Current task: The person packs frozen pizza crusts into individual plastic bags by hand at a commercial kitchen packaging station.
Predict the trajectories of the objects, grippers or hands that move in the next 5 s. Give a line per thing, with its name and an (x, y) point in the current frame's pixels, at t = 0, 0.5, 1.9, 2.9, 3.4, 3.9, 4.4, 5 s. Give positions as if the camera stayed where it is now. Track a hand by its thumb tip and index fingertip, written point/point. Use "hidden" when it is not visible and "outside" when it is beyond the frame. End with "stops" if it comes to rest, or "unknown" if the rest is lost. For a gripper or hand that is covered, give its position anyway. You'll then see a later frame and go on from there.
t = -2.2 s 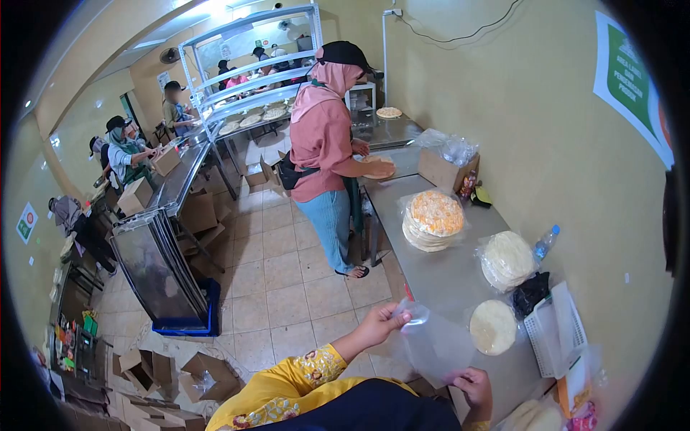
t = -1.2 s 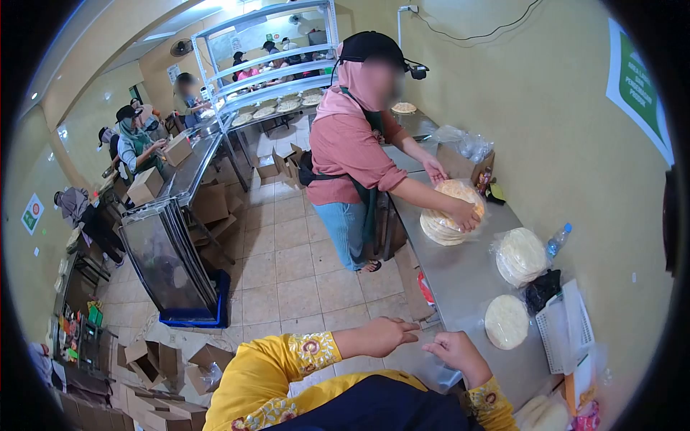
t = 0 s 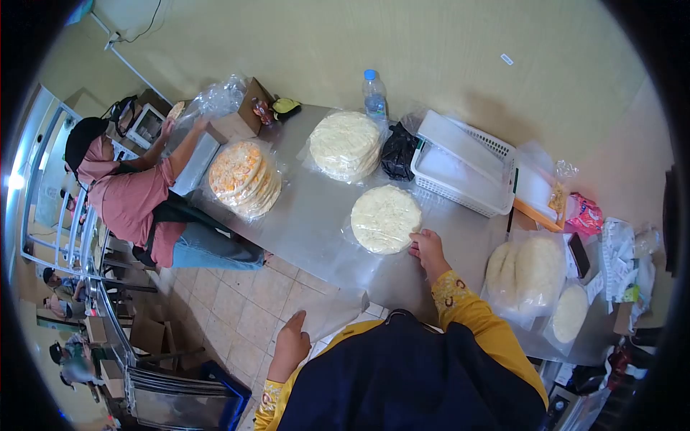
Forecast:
clear plastic bag: (332, 312) (288, 290) (390, 254) (376, 239) (366, 234) (363, 240) (378, 227) (376, 226)
wrapped plain pizza crust: (386, 219) (383, 213) (404, 330) (413, 265) (408, 256) (399, 235) (415, 224) (408, 240)
left hand: (302, 334)/(302, 314) (259, 316)/(252, 281) (370, 281)/(377, 249) (370, 280)/(368, 279) (378, 280)/(374, 281) (397, 271)/(393, 274) (409, 257)/(405, 259) (386, 270)/(382, 270)
right hand: (410, 234)/(416, 233) (396, 220)/(397, 208) (439, 315)/(416, 308) (447, 270)/(432, 254) (445, 252)/(426, 240) (427, 227)/(411, 218) (436, 229)/(432, 212) (417, 255)/(416, 247)

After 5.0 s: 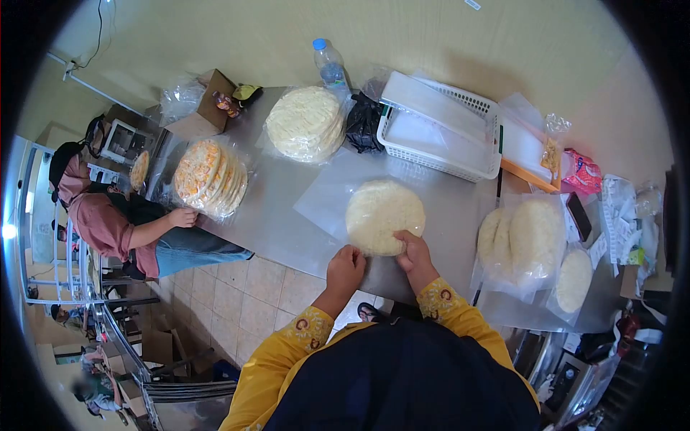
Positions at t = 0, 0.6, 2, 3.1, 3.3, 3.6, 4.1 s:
clear plastic bag: (347, 207) (342, 213) (580, 284) (575, 291) stops
wrapped plain pizza crust: (385, 218) (353, 212) (582, 282) (575, 289) stops
clear plastic bag: hidden hidden hidden (409, 129) (408, 131) (414, 132) (379, 310)
left hand: (362, 255)/(358, 255) (373, 261)/(368, 259) (400, 332)/(402, 327) (347, 281)/(346, 277) (348, 289)/(348, 285) (349, 286)/(348, 281) (348, 298)/(346, 282)
right hand: (396, 233)/(396, 224) (378, 229)/(372, 223) (584, 315)/(585, 301) (415, 144)/(418, 124) (419, 143)/(420, 131) (429, 136)/(429, 136) (354, 296)/(356, 287)

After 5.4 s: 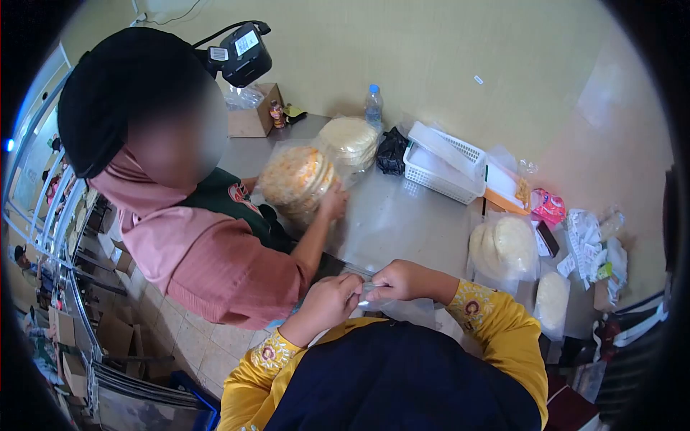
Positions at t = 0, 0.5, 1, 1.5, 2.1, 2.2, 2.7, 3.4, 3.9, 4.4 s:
clear plastic bag: (397, 312) (413, 319) (386, 298) (365, 263) (351, 300) (351, 300) (346, 299) (343, 298) (361, 229) (402, 130)
wrapped plain pizza crust: (347, 136) (347, 136) (347, 136) (347, 136) (347, 132) (347, 131) (350, 130) (395, 141) hidden hidden
left hand: (353, 299)/(358, 291) (368, 320)/(381, 307) (358, 306)/(367, 292) (369, 187)/(370, 172) (298, 244)/(297, 229) (293, 248)/(292, 233) (314, 280)/(314, 266) (327, 317)/(323, 299) (316, 251)/(319, 204) (378, 141)/(395, 102)
right hand: (372, 300)/(389, 291) (403, 307)/(411, 301) (437, 251)/(440, 248) (375, 142)/(374, 145) (357, 129)/(359, 131) (358, 127)/(359, 128) (360, 131)/(356, 128) (428, 133)/(410, 129) unknown

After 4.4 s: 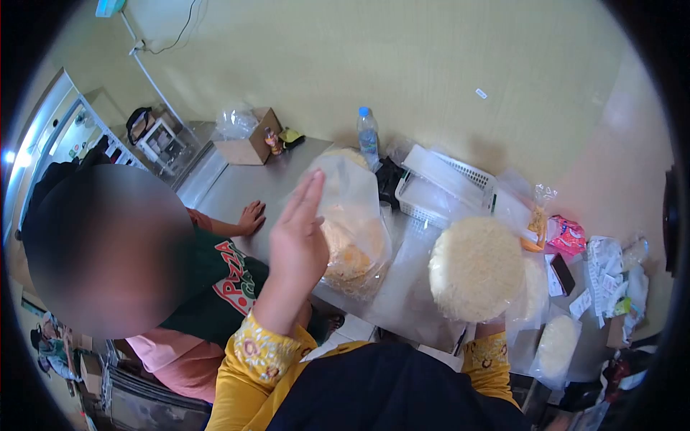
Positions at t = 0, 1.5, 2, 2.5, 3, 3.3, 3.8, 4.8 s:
clear plastic bag: (340, 205) (342, 220) (345, 207) (338, 195) (330, 218) (325, 218) (341, 228) (348, 224)
wrapped plain pizza crust: hidden (388, 249) (383, 220) (386, 227) (387, 232) (381, 238) (374, 255) (376, 250)
left hand: (308, 222)/(322, 174) (338, 262)/(333, 262) (327, 254)/(324, 253) (328, 227)/(331, 232) (335, 246)/(339, 254) (320, 246)/(323, 254) (345, 264)/(329, 238) (338, 243)/(333, 231)

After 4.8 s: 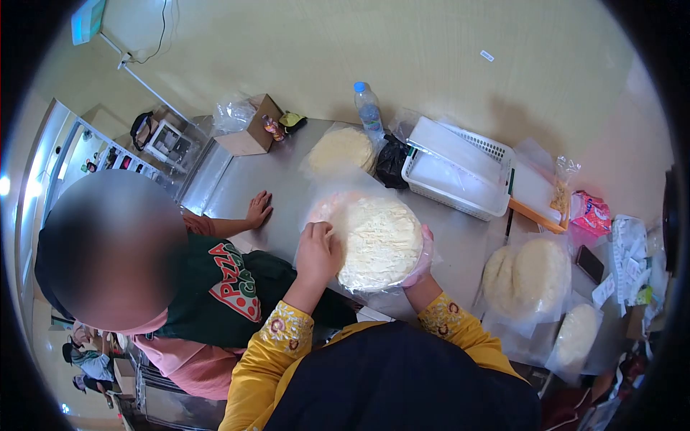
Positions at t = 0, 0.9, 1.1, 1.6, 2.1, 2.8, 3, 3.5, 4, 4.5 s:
clear plastic bag: (345, 215) (336, 214) (337, 214) (345, 229) (355, 241) (581, 294) (584, 328) (583, 321) stops
wrapped plain pizza crust: (375, 244) (373, 219) (373, 217) (366, 233) (356, 241) (583, 294) (586, 322) stops
left hand: (334, 238)/(328, 225) (345, 266)/(338, 265) (352, 268)/(339, 265) (359, 283)/(346, 277) (380, 306)/(377, 300) (427, 333)/(434, 327) (430, 332)/(436, 324) (415, 310)/(422, 304) (336, 296)/(339, 290) (311, 323)/(311, 319)
right hand: (425, 222)/(386, 212) (426, 207)/(389, 191) (421, 210)/(388, 191) (386, 255)/(383, 223) (375, 278)/(371, 250) (579, 323)/(584, 308) (585, 337)/(584, 330) (616, 304)/(625, 306) (438, 187)/(440, 174) (448, 173)/(453, 175)

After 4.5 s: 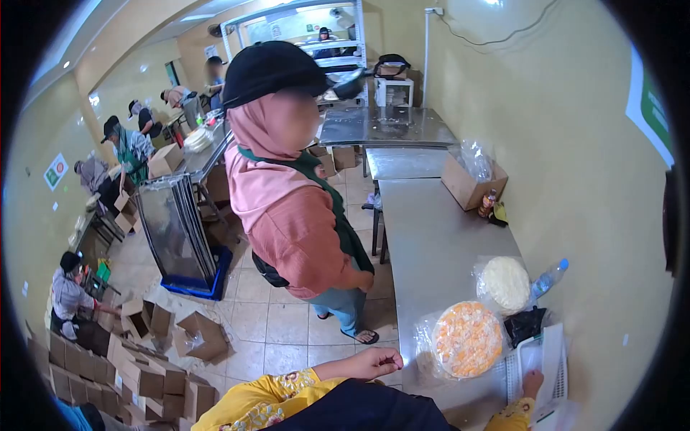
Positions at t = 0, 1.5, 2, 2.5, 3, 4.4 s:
clear plastic bag: (530, 361) (426, 335) (469, 403) (445, 423) (425, 395) (382, 362)
left hand: (396, 369)/(398, 367) (398, 316)/(405, 317) (403, 358)/(407, 367) (406, 381)/(421, 383) (388, 347)/(384, 343) (336, 359)/(364, 347)
right hand: (531, 370)/(530, 375) (459, 397)/(450, 373) (502, 394)/(502, 395) (409, 391)/(429, 391) (406, 360)/(413, 355) (519, 306)/(515, 308)

